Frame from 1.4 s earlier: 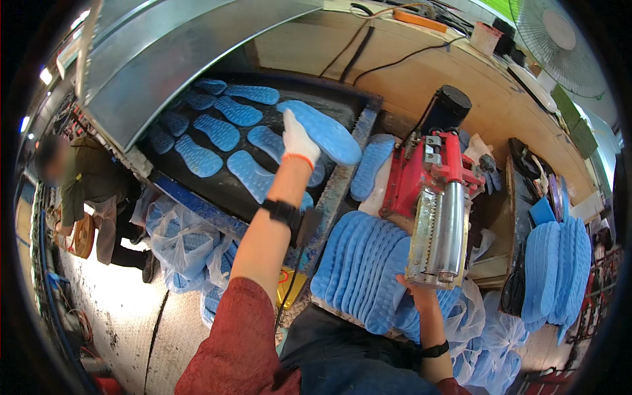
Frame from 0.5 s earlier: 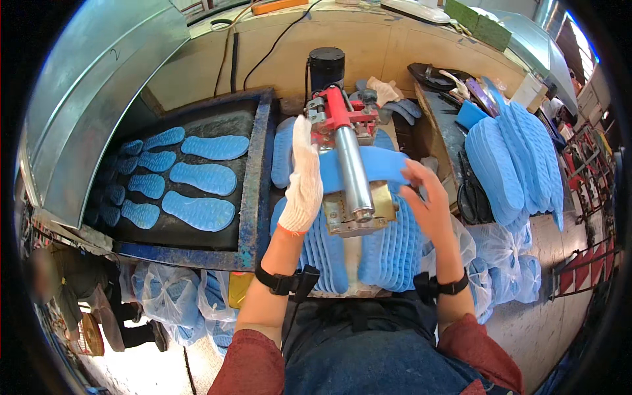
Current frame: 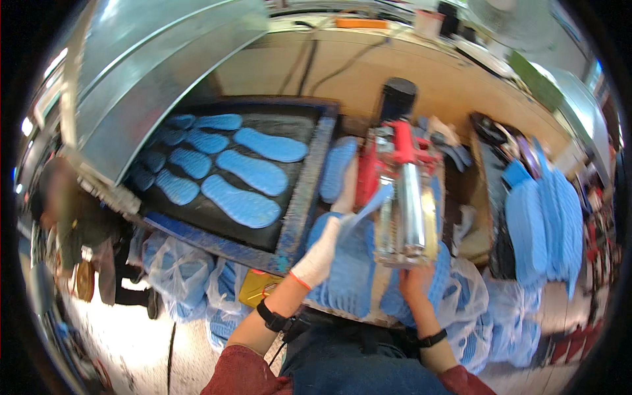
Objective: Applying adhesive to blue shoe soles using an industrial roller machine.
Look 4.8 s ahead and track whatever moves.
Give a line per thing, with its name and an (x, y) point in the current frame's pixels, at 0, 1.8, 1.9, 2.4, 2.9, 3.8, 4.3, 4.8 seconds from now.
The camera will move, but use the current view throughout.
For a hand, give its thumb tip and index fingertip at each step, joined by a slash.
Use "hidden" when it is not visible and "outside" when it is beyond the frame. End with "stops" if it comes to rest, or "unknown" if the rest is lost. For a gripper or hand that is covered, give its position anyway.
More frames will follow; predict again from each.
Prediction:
blue shoe sole: (363, 210) (296, 134) stops
blue shoe sole: hidden (452, 265) (451, 245) (431, 257) (425, 292) (416, 282) (422, 279) (408, 269)
left hand: (333, 215)/(352, 217) (366, 253)/(353, 224) (363, 253)/(351, 225) (364, 254)/(351, 226) (362, 253)/(349, 227) (360, 253)/(347, 226) (359, 253)/(345, 227) (354, 254)/(340, 237)
right hand: (402, 269)/(407, 254) (454, 255)/(463, 238) (451, 263)/(457, 239) (423, 277)/(420, 262) (428, 287)/(427, 271) (426, 270)/(427, 262) (431, 269)/(426, 258) (421, 254)/(418, 247)

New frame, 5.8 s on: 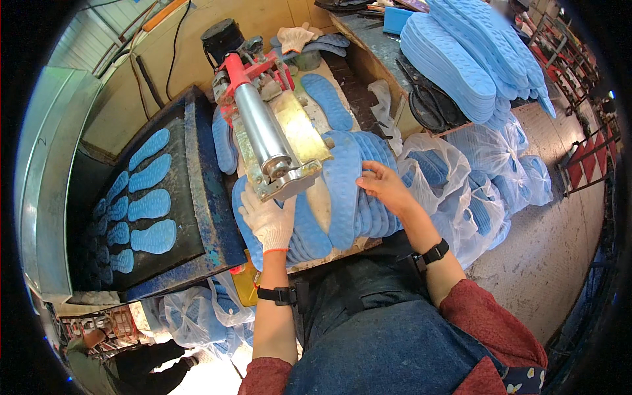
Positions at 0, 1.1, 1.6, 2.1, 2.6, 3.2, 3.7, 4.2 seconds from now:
right hand: (356, 182)/(354, 167) (362, 171)/(365, 162) (368, 183)/(368, 165) (382, 160)/(375, 161) (386, 160)/(373, 158) (415, 164)/(403, 186) (369, 150)/(365, 147) (357, 153)/(362, 147)

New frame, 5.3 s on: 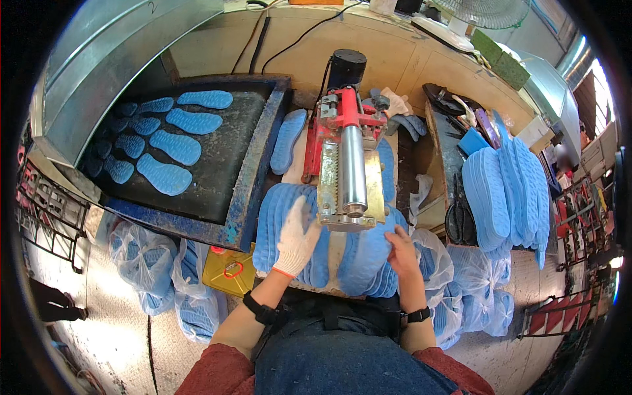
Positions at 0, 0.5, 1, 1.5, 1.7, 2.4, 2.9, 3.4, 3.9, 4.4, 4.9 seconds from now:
blue shoe sole: (370, 255) (292, 189) (305, 147) (297, 174) (277, 165) (301, 170) (280, 169) (312, 157) (299, 170) (308, 222) (355, 238)
left hand: (316, 221)/(299, 200) (293, 199)/(292, 184) (310, 161)/(313, 147) (296, 192)/(300, 176) (275, 179)/(277, 162) (280, 177)/(294, 167) (287, 179)/(300, 171) (300, 176)/(311, 182) (278, 173)/(290, 163) (275, 227)/(292, 211) (328, 269)/(334, 258)
right hand: (386, 232)/(384, 226) (364, 230)/(362, 231) (359, 236)/(363, 236) (360, 237)/(364, 237) (359, 235)/(364, 240) (360, 236)/(364, 238) (359, 237)/(365, 240) (359, 237)/(366, 242) (361, 235)/(365, 239) (328, 254)/(308, 231) (351, 258)/(336, 230)

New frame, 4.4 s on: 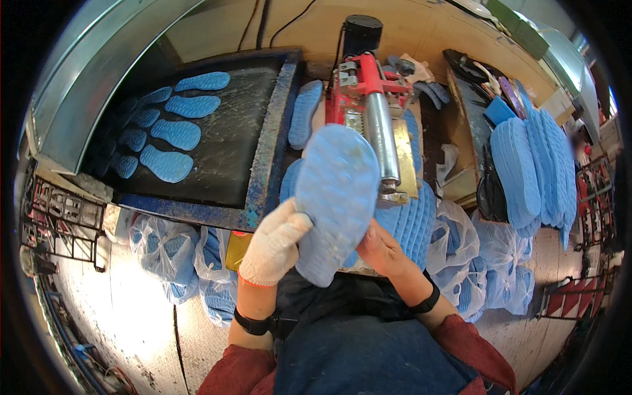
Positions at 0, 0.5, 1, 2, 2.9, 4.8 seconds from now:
blue shoe sole: (336, 202) (389, 218) (423, 147) (326, 230) (224, 161) (224, 161)
blue shoe sole: hidden hidden hidden hidden (387, 141) (224, 125)
left hand: (299, 211)/(316, 190) (358, 253)/(364, 240) (293, 228)/(308, 193) (283, 197)/(319, 197) (282, 130)/(294, 89) (325, 98)/(333, 74)
right hand: (358, 236)/(335, 210) (385, 241)/(367, 210) (440, 161)/(436, 133) (349, 210)/(357, 195) (425, 158)/(412, 133) (428, 168)/(419, 143)

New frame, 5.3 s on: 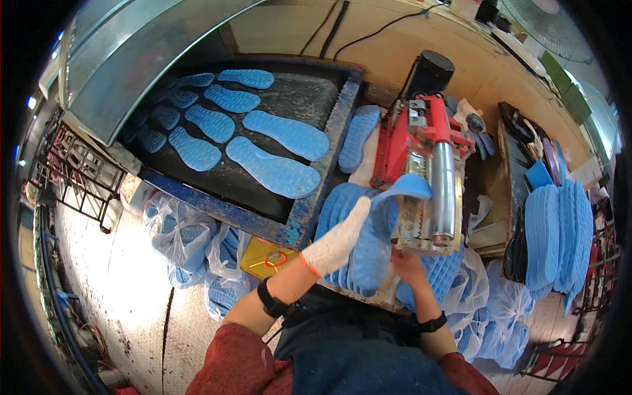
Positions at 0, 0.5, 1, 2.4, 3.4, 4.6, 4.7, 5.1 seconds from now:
blue shoe sole: (387, 197) (315, 107) (299, 104) stops
blue shoe sole: hidden hidden (469, 199) (317, 83) (304, 82) stops
stack of blue shoe soles: (432, 276) (432, 276) (432, 276) (432, 276) (435, 271) (432, 268) (432, 269) (427, 264)
left hand: (364, 196)/(388, 208) (291, 87)/(309, 89) (313, 80)/(318, 82) (324, 83)/(302, 71) (366, 213)/(339, 180) (385, 216)/(378, 196) (396, 232)/(392, 214) (432, 270)/(436, 235)
right hand: (393, 248)/(396, 236) (417, 242)/(417, 231) (487, 222)/(486, 200) (422, 265)/(430, 248) (435, 253)/(463, 248) (411, 250)/(441, 234) (416, 248)/(445, 235) (451, 238)/(440, 234)

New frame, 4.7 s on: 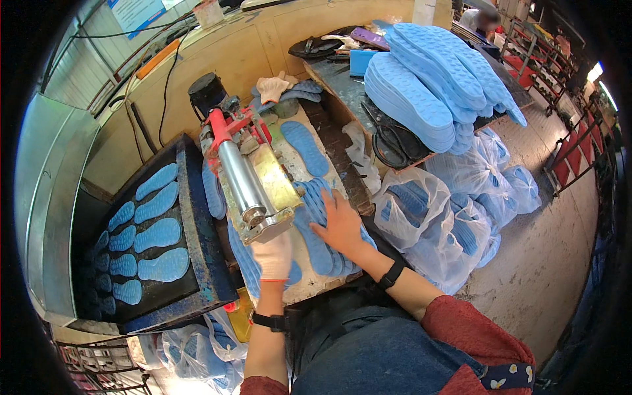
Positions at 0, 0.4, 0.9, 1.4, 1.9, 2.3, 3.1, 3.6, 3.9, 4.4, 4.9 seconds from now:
left hand: (285, 226)/(271, 216) (345, 225)/(319, 197) (341, 226)/(319, 196) (342, 225)/(320, 196) (340, 225)/(321, 196) (344, 225)/(321, 196) (347, 219)/(324, 195) (346, 218)/(324, 195) (346, 218)/(324, 194) (347, 218)/(324, 194) (348, 224)/(326, 201)
right hand: (314, 222)/(326, 190) (339, 186)/(333, 190) (358, 172)/(355, 186) (400, 238)/(401, 246) (404, 247)/(406, 251) (406, 249)/(410, 251) (411, 246)/(413, 248) (408, 242)/(409, 247) (404, 243)/(405, 245) (402, 243)/(404, 242) (394, 222)/(393, 224)

